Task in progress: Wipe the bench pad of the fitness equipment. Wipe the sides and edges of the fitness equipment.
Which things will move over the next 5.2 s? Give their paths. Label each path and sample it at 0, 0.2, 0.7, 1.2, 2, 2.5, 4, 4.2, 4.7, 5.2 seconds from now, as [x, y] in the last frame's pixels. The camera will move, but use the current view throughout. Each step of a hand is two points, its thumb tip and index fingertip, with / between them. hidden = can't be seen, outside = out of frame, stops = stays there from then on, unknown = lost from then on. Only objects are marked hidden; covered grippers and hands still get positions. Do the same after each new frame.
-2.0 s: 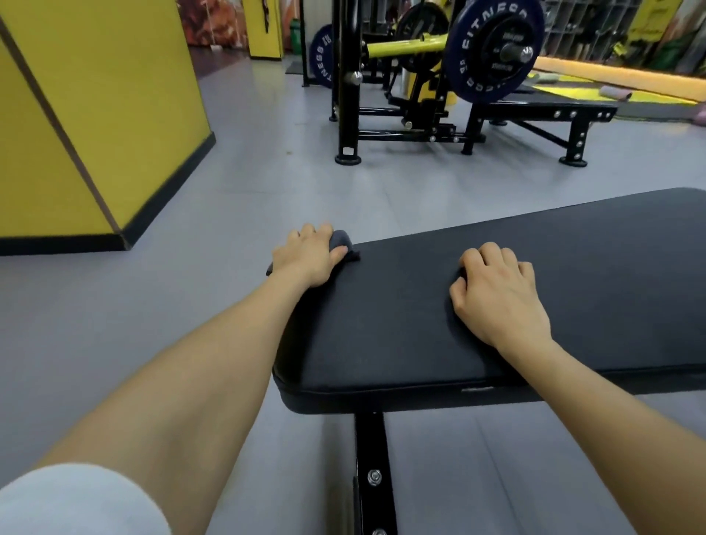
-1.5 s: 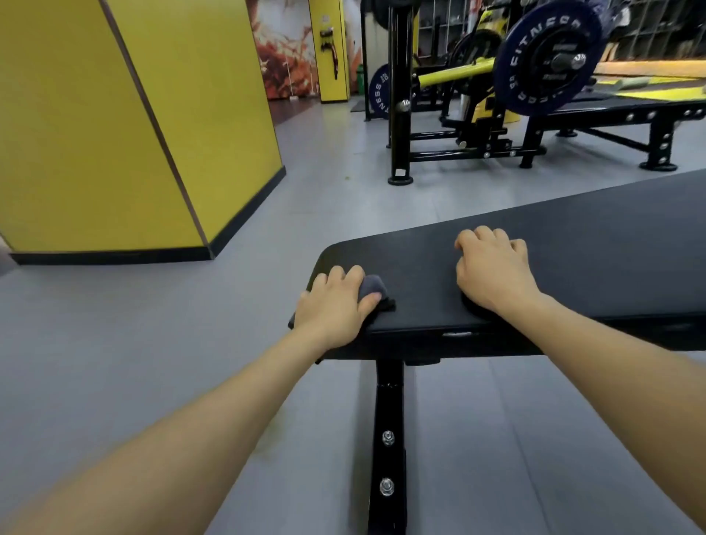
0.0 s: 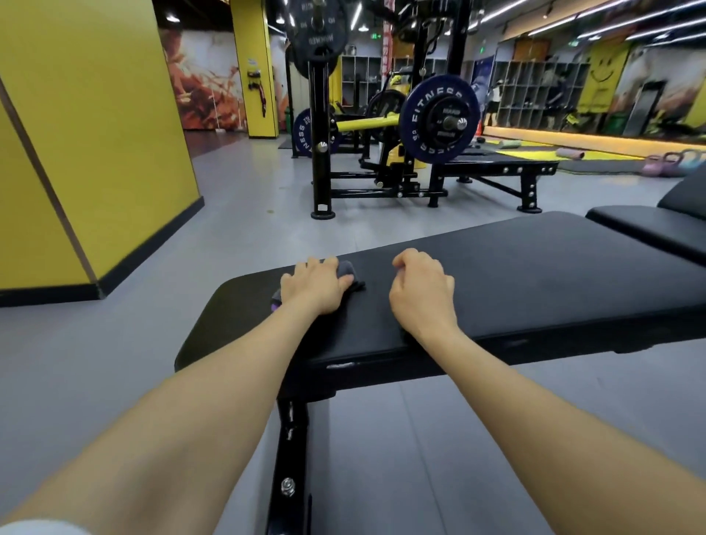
dark gray cleaning cloth with purple patch: [340, 277] [398, 290] [443, 322] [400, 293] [565, 275] outside outside outside outside outside
left hand: [350, 272]/[332, 271] [407, 286]/[386, 283] [469, 275]/[440, 284] [381, 260]/[392, 280] [481, 295]/[479, 285] [582, 297]/[576, 282] outside outside outside outside
right hand: [406, 268]/[396, 257] [483, 277]/[471, 263] [520, 314]/[507, 304] [436, 309]/[411, 261] [590, 292]/[572, 266] outside outside outside outside outside

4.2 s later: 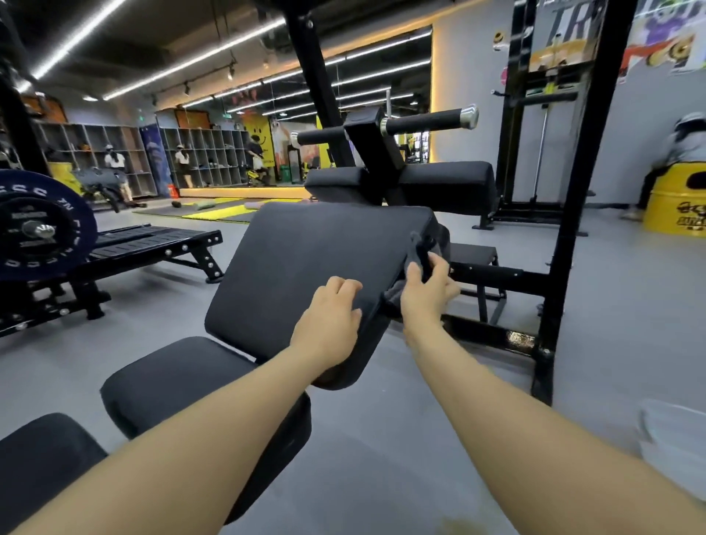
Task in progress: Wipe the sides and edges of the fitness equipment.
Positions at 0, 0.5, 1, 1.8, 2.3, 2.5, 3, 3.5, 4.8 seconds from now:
dark gray cleaning cloth with purple patch: [408, 270] [427, 246] [424, 241] [406, 292] [405, 295] [431, 246] [432, 242] [425, 246] [380, 325]
right hand: [417, 264]/[429, 255] [445, 226]/[447, 234] [448, 219]/[450, 223] [415, 270]/[420, 264] [420, 270]/[423, 267] [447, 224]/[448, 225] [444, 221]/[448, 220] [437, 222]/[441, 220] [388, 303]/[391, 300]

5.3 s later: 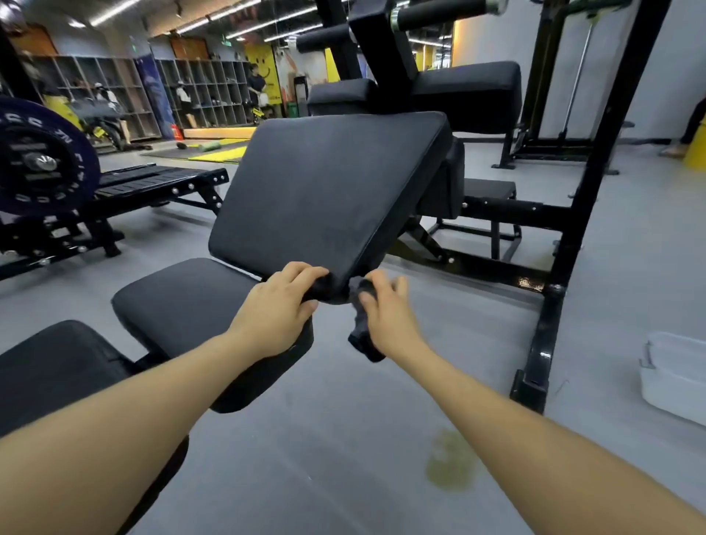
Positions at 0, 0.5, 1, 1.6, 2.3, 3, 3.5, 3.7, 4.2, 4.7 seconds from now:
dark gray cleaning cloth with purple patch: [361, 317] [335, 322] [333, 326] [288, 362] [274, 383] [310, 346] [304, 347] [260, 398] [173, 481] [166, 476]
left hand: [315, 295]/[325, 265] [302, 295]/[314, 276] [300, 295]/[313, 275] [252, 320]/[246, 325] [253, 322]/[246, 326] [253, 321]/[247, 327] [252, 322]/[247, 328] [250, 324]/[245, 326] [50, 499]/[68, 443] outside
right hand: [368, 284]/[362, 278] [342, 299]/[344, 294] [337, 311]/[338, 308] [298, 339]/[300, 330] [276, 365]/[283, 354] [327, 321]/[326, 314] [315, 326]/[315, 320] [270, 369]/[278, 358] [181, 440]/[188, 412] [158, 464]/[185, 412]

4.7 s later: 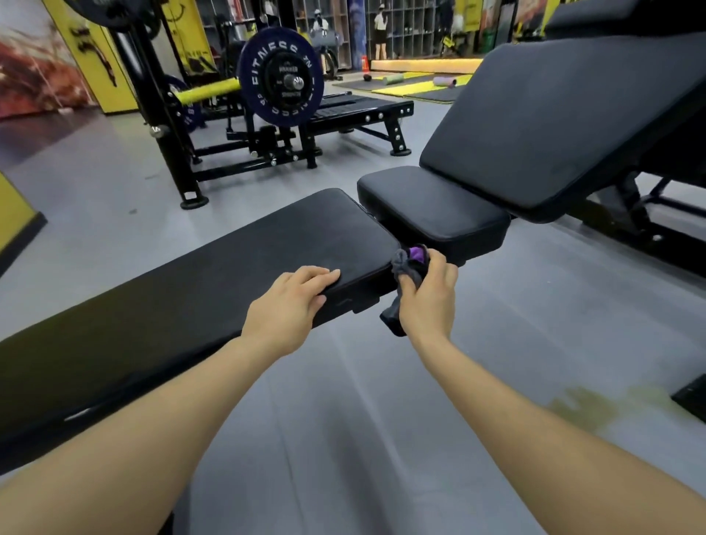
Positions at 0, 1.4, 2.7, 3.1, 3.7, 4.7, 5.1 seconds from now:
dark gray cleaning cloth with purple patch: [405, 281] [370, 301] [331, 323] [355, 305] [340, 320] [263, 352] [194, 367]
left hand: [322, 288]/[338, 265] [281, 317]/[295, 286] [282, 318]/[296, 286] [267, 337]/[281, 297] [251, 347]/[264, 307] [195, 381]/[205, 340] [169, 399]/[178, 360]
right hand: [404, 272]/[422, 251] [379, 310]/[391, 276] [343, 324]/[334, 291] [345, 306]/[368, 276] [344, 303]/[346, 285] [265, 342]/[256, 327] [197, 369]/[184, 356]

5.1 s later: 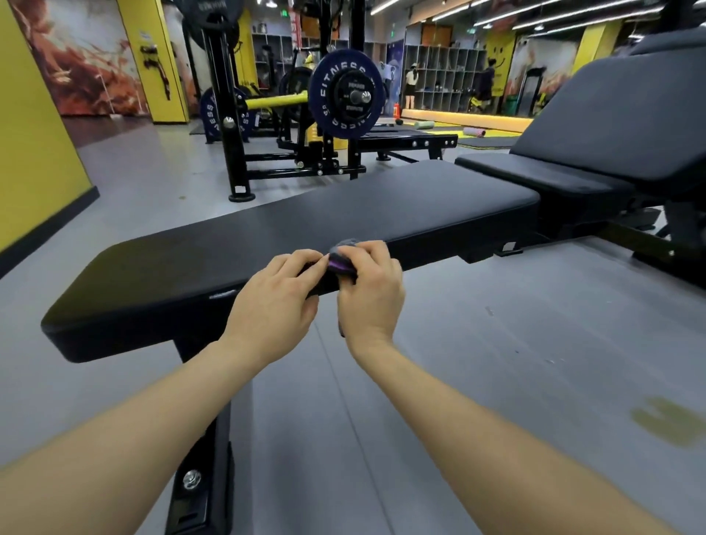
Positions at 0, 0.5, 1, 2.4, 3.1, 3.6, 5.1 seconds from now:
dark gray cleaning cloth with purple patch: [343, 265] [380, 263] [401, 263] [277, 289] [354, 285] [294, 284] [220, 308]
left hand: [310, 296]/[326, 258] [297, 308]/[314, 261] [295, 301]/[313, 256] [229, 323]/[247, 275] [203, 334]/[220, 285] [167, 342]/[185, 293] [141, 352]/[162, 294]
right hand: [344, 268]/[337, 252] [377, 266]/[369, 250] [407, 254]/[405, 238] [280, 282]/[269, 270] [360, 271]/[351, 260] [305, 276]/[293, 274] [226, 293]/[220, 302]

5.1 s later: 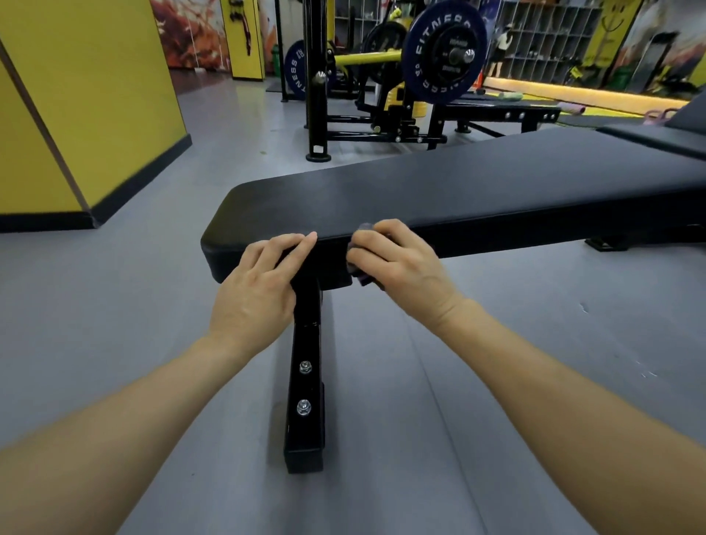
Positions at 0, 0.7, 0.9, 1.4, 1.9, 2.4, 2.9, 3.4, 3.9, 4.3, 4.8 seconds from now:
dark gray cleaning cloth with purple patch: [363, 254] [399, 266] [331, 266] [340, 293] [395, 291] [433, 246] [337, 247] [219, 266] [143, 284] [100, 128] outside
left hand: [282, 285]/[308, 232] [253, 288]/[281, 239] [234, 293]/[259, 241] [307, 275]/[308, 249] [383, 275]/[390, 271] [298, 254]/[303, 227] [212, 269]/[203, 246] [192, 261]/[210, 252] [96, 250]/[146, 262] outside/[33, 169] outside
right hand: [372, 240]/[362, 248] [406, 248]/[396, 244] [334, 241]/[328, 250] [338, 263]/[344, 230] [398, 266]/[411, 244] [448, 251]/[456, 216] [340, 257]/[333, 225] [238, 289]/[214, 250] [158, 278]/[141, 240] [107, 97]/[123, 87] outside

